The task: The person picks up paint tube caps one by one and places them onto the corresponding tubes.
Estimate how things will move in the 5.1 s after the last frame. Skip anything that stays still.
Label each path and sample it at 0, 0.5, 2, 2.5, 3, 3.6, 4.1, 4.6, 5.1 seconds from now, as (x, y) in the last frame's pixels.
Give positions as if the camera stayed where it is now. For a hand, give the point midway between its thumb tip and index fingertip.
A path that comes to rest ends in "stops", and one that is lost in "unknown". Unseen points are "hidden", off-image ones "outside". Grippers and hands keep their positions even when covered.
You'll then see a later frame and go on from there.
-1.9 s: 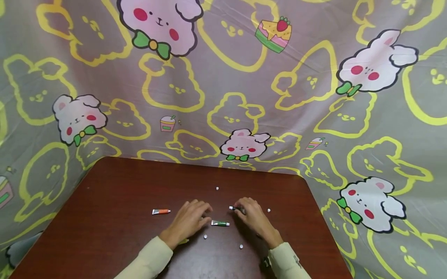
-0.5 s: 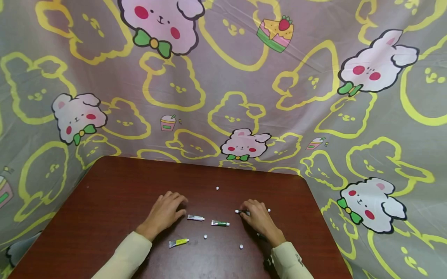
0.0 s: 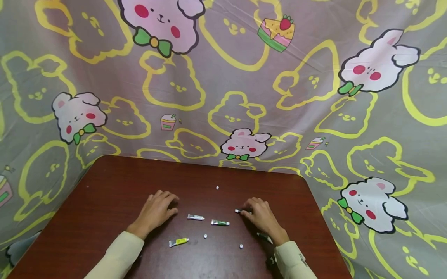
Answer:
orange paint tube: hidden hidden (164, 210) (170, 209) (176, 210) (184, 210) (190, 209) (194, 209) (197, 211)
small white cap: hidden hidden hidden hidden (260, 209) (251, 208) (246, 210) (240, 210) (235, 211)
left hand: (177, 206) (170, 207) (165, 211) (171, 209) (177, 211) (185, 210) (191, 210) (194, 211) (198, 212)
right hand: (242, 211) (253, 208) (268, 211) (267, 210) (259, 211) (251, 211) (245, 211) (239, 211) (235, 212)

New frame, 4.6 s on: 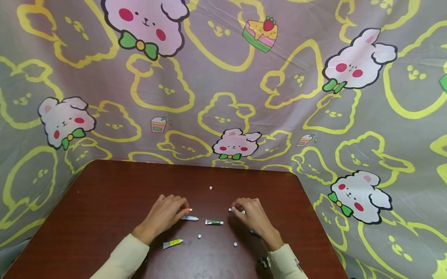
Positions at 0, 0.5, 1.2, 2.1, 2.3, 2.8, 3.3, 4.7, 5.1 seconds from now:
orange paint tube: (186, 210) (189, 211) (193, 215) (197, 219) (198, 220) (200, 222) (201, 222) (202, 221) (206, 220)
small white cap: (233, 209) (228, 210) (221, 214) (213, 219) (211, 220) (208, 222) (207, 222) (208, 221) (212, 220)
left hand: (187, 212) (191, 213) (194, 216) (199, 221) (199, 222) (202, 224) (202, 225) (204, 223) (207, 221)
right hand: (232, 210) (228, 211) (218, 216) (211, 221) (209, 222) (206, 224) (205, 223) (207, 221) (210, 220)

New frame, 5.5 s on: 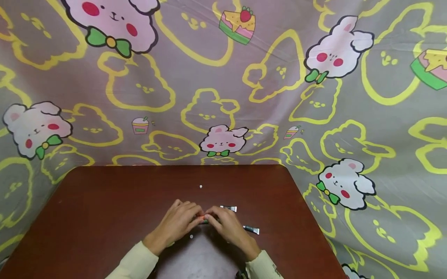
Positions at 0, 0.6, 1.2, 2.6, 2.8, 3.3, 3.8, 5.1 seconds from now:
orange paint tube: (201, 218) (208, 217) (205, 216) (204, 216) (204, 216) (204, 218) (204, 220) (180, 212)
small white cap: (206, 219) (212, 217) hidden (209, 216) (210, 216) (209, 218) hidden (184, 211)
left hand: (202, 220) (208, 219) (207, 218) (206, 218) (206, 219) (205, 220) (203, 223) (180, 214)
right hand: (204, 217) (211, 218) (209, 217) (206, 218) (207, 219) (207, 221) (206, 222) (224, 224)

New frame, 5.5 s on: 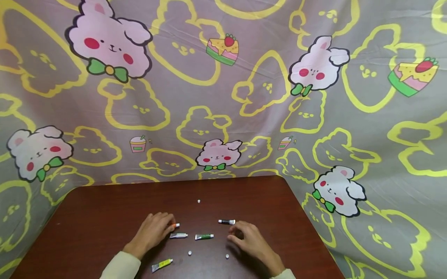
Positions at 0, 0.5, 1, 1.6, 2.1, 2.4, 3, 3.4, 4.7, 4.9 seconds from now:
dark teal paint tube: (252, 243) (252, 243) (252, 243) (252, 243) (249, 242) (249, 242) (248, 241) (246, 240) (232, 238) (230, 239)
left hand: (173, 227) (171, 229) (170, 228) (169, 229) (169, 228) (170, 229) (176, 223) (181, 220) (192, 212) (193, 211)
right hand: (228, 236) (233, 237) (238, 240) (242, 244) (244, 245) (246, 244) (247, 242) (244, 241) (231, 241) (230, 241)

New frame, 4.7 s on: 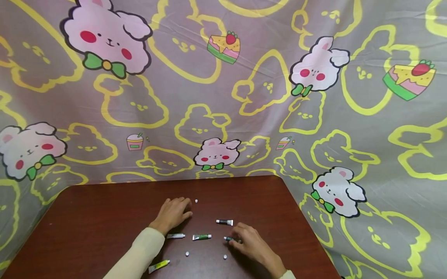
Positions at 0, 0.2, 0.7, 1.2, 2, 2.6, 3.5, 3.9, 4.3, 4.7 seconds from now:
dark teal paint tube: (232, 239) (230, 240) (226, 242) (222, 242) (220, 244) (219, 246) (219, 247) (216, 247) (213, 248) (211, 248)
left hand: (189, 212) (190, 212) (192, 210) (194, 207) (196, 203) (195, 203) (196, 204) (195, 205) (193, 208) (192, 209)
right hand: (230, 241) (228, 242) (224, 243) (221, 244) (218, 246) (217, 248) (217, 249) (214, 250) (211, 250) (210, 250)

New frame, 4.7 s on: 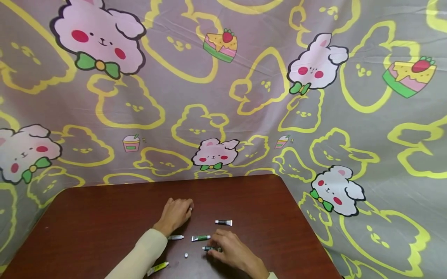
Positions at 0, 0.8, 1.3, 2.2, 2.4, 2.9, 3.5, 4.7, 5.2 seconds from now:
dark teal paint tube: (210, 249) (207, 249) (205, 251) (203, 249) (202, 250) (200, 249) (199, 249) (195, 253) (195, 253)
small white cap: (191, 208) (188, 215) (184, 222) (180, 232) (180, 236) (180, 242) (184, 249) (188, 253) (189, 253)
left hand: (190, 210) (188, 217) (185, 223) (182, 235) (181, 239) (181, 245) (185, 251) (189, 255) (189, 255)
right hand: (208, 251) (205, 252) (202, 252) (202, 251) (201, 252) (199, 252) (197, 252) (195, 255) (195, 255)

